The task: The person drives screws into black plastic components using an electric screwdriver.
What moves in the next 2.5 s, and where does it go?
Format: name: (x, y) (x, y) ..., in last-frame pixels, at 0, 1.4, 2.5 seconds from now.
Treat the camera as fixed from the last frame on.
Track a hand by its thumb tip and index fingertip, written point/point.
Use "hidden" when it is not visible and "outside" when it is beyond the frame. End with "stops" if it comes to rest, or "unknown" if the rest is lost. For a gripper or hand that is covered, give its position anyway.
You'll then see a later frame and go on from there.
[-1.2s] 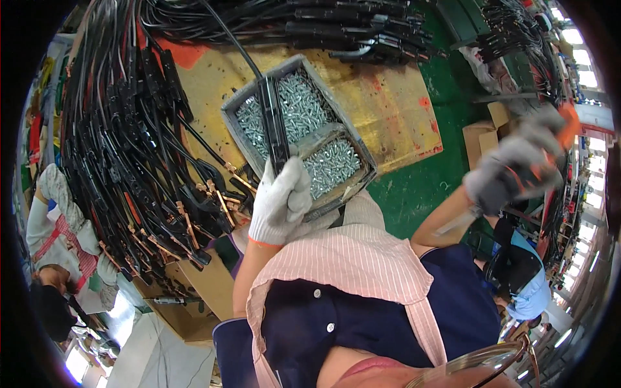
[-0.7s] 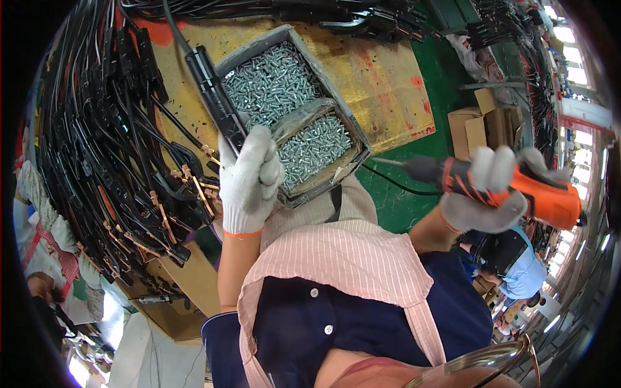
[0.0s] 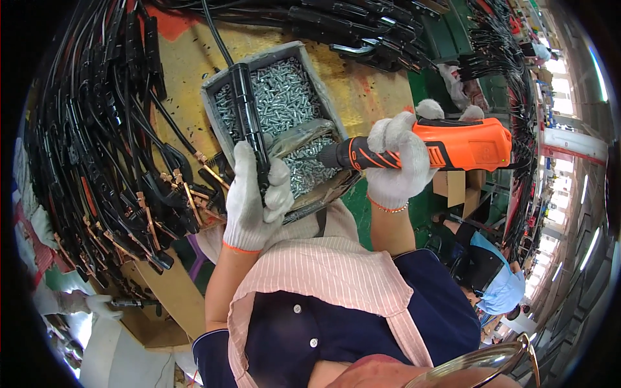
orange and black electric screwdriver: (422, 148) (428, 176) (403, 161)
left hand: (241, 146)/(275, 138) (233, 143)/(283, 150) (235, 147)/(276, 140)
right hand: (404, 139)/(474, 111) (431, 175)/(515, 121) (362, 171)/(438, 88)

